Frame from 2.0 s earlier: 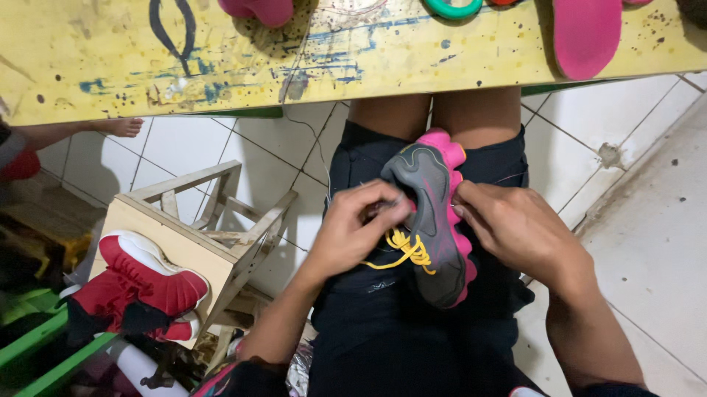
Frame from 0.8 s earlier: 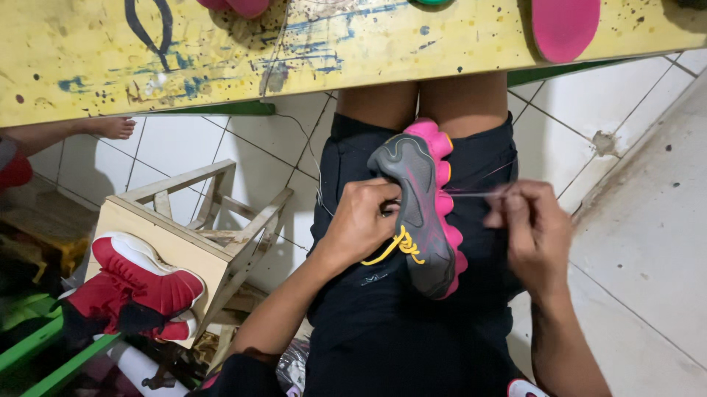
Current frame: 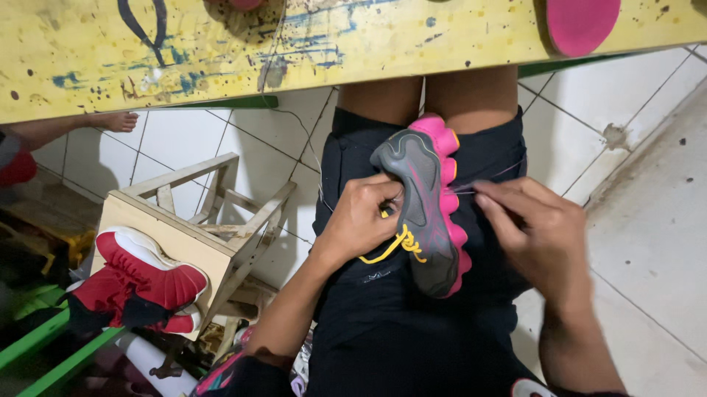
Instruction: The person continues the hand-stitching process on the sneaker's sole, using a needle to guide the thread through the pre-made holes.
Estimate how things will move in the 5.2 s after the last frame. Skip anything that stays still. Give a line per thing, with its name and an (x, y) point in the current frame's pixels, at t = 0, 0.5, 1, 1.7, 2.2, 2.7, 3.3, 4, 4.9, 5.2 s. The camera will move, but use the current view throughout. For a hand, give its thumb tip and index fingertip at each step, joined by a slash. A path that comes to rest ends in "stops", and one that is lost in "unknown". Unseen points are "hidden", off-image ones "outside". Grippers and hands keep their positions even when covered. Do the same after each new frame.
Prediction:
stitching needle with dark handle: (471, 191) hidden hidden hidden hidden hidden hidden hidden (468, 226) (471, 220)
pink thread: (492, 176) (497, 214) (501, 200) (506, 200) (504, 196) (502, 197) (497, 191) (490, 182) stops
white thread: (318, 174) (318, 174) (323, 185) (346, 203) (327, 177) (325, 182) (328, 167) (332, 162) (323, 169) (323, 169)
left hand: (403, 205)/(390, 215) (389, 208)/(387, 215) (410, 200)/(390, 216) (295, 177)/(303, 194) (406, 204)/(401, 211) (395, 206)/(397, 218) (381, 195)/(397, 197) (441, 214)/(399, 218) (408, 227)/(400, 224) (415, 222)/(403, 224)
right hand: (479, 197)/(474, 186) (545, 236)/(552, 260) (648, 215)/(675, 167) (428, 237)/(443, 227) (431, 237)/(459, 209) (426, 234)/(450, 218) (479, 230)/(486, 214) (504, 205)/(493, 179) (457, 224)/(445, 218) (459, 217)/(447, 213)

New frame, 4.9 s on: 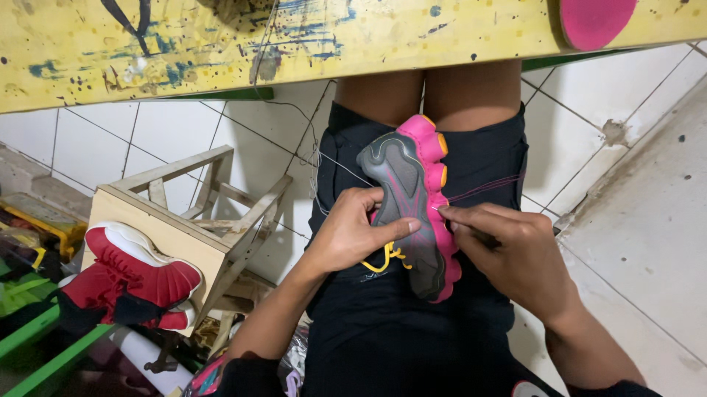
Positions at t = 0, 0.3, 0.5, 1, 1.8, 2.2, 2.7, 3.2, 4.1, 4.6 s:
grey and pink sneaker with yellow laces: (418, 208) (420, 207) (423, 206) (422, 215) (424, 234) (417, 233) (424, 232) (430, 223) (427, 231) (425, 230)
stitching needle with dark handle: (468, 227) (472, 221) (474, 217) (459, 208) (462, 209) (457, 210) hidden hidden (460, 221) hidden
white thread: (320, 165) (320, 165) (320, 165) (320, 165) (312, 175) (308, 166) (311, 177) (313, 177) (317, 165) (320, 161)
left hand: (406, 227)/(398, 224) (414, 223)/(402, 224) (421, 220)/(400, 222) (422, 217)/(394, 225) (390, 223)/(374, 224) (378, 233)/(377, 237) (404, 223)/(399, 224) (407, 224)/(392, 239) (393, 214)/(396, 220) (407, 205)/(401, 211)
right hand: (457, 225)/(445, 219) (459, 217)/(447, 214) (460, 211)/(449, 211) (443, 215)/(451, 213) (455, 220)/(461, 223) (455, 222)/(459, 224) (451, 222)/(447, 211) (451, 216)/(461, 204) (463, 234)/(447, 213) (437, 218)/(450, 215)

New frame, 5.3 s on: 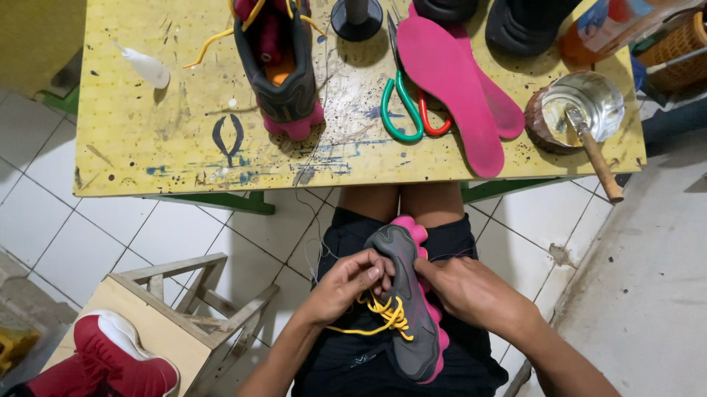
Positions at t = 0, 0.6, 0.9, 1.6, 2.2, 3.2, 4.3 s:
pink thread: (453, 255) (453, 255) (453, 255) (453, 255) (453, 255) (453, 255) (442, 291)
white thread: (323, 243) (322, 251) (323, 254) (320, 256) (320, 262) (321, 257) (324, 257)
left hand: (381, 270)/(388, 276) (396, 285)/(384, 295) (395, 292)/(403, 298) (375, 269)/(378, 277) (393, 283)/(393, 295) (393, 280)/(378, 291) (389, 281)/(377, 295)
right hand: (441, 287)/(425, 277) (440, 291)/(423, 272) (437, 294)/(427, 276) (430, 290)/(432, 282) (435, 292)/(435, 282) (458, 282)/(452, 287) (458, 297)/(451, 314)

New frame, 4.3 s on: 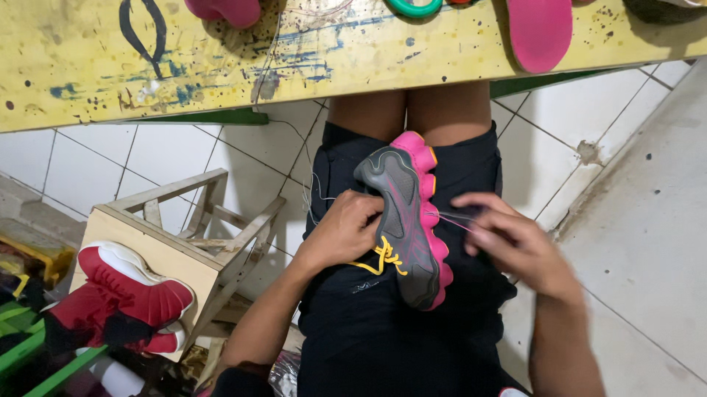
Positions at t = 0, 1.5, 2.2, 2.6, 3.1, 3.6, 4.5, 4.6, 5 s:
stitching needle with dark handle: (464, 218) hidden hidden (492, 227) (469, 233) (444, 240) (452, 231) stops
pink thread: (455, 223) (479, 188) (473, 193) (481, 188) (460, 202) (471, 197) stops
left hand: (392, 214)/(377, 231) (396, 219)/(388, 225) (395, 221)/(387, 234) (389, 212)/(382, 228) (412, 232)/(375, 231) (394, 235)/(392, 230) (405, 229)/(400, 230) (406, 229)/(401, 229) (405, 229)/(405, 224)
right hand: (475, 232)/(464, 248) (421, 247)/(425, 212) (415, 241)/(439, 225) (453, 246)/(460, 214) (507, 163)/(519, 157) (428, 235)/(418, 228) (446, 229)/(428, 227) (445, 229)/(429, 226) (439, 229)/(432, 228)

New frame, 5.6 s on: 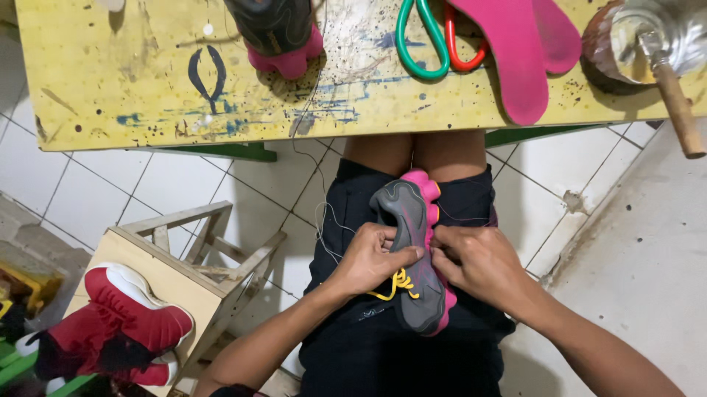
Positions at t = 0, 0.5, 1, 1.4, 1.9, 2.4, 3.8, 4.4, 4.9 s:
grey and pink sneaker with yellow laces: (415, 249) (418, 258) (419, 268) (422, 264) (424, 264) (424, 259) (419, 252) (417, 248) (415, 246)
pink thread: (470, 221) (470, 221) (470, 221) (470, 221) (470, 221) (470, 221) (470, 221) (470, 223) (517, 252)
white thread: (325, 218) (322, 192) (317, 192) (321, 225) (319, 229) (317, 228) (324, 217) stops
left hand: (417, 253)/(414, 257) (386, 238)/(388, 238) (380, 246)/(378, 249) (403, 246)/(390, 258) (396, 265)/(400, 271) (399, 268)/(405, 272) (403, 242)/(406, 237) (403, 251)/(390, 250) (396, 247)/(381, 250)
right hand: (434, 254)/(436, 251) (446, 256)/(435, 248) (439, 259)/(436, 249) (442, 257)/(437, 247) (452, 270)/(438, 245) (440, 267)/(442, 249) (461, 266)/(453, 254) (439, 236)/(434, 234) (579, 256)/(563, 259)

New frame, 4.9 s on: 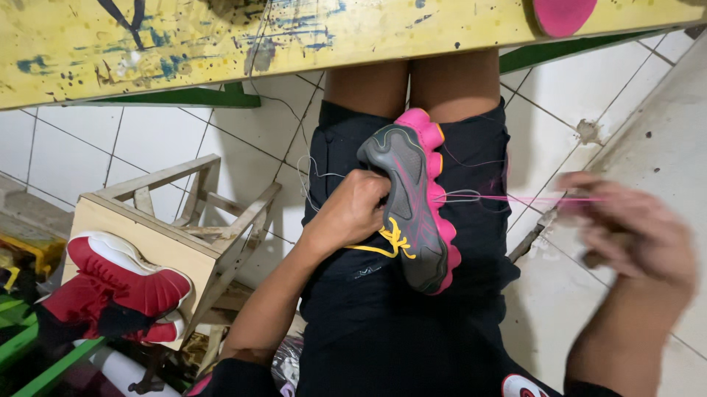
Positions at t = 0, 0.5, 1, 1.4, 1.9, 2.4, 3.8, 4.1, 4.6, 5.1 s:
stitching needle with dark handle: hidden hidden hidden hidden hidden hidden (457, 221) (459, 221) (455, 213) (455, 205)
pink thread: (530, 200) (516, 195) (497, 190) (492, 192) (495, 191) (491, 192) (479, 185) (479, 185) (479, 185) hidden
left hand: (392, 203)/(375, 208) (398, 206)/(382, 209) (352, 186)/(362, 205) (391, 204)/(400, 195) (405, 209)/(392, 215) (398, 209)/(406, 217) (414, 228)/(408, 224) (414, 227)/(408, 222) (416, 225)/(413, 216) (414, 223)/(408, 208)

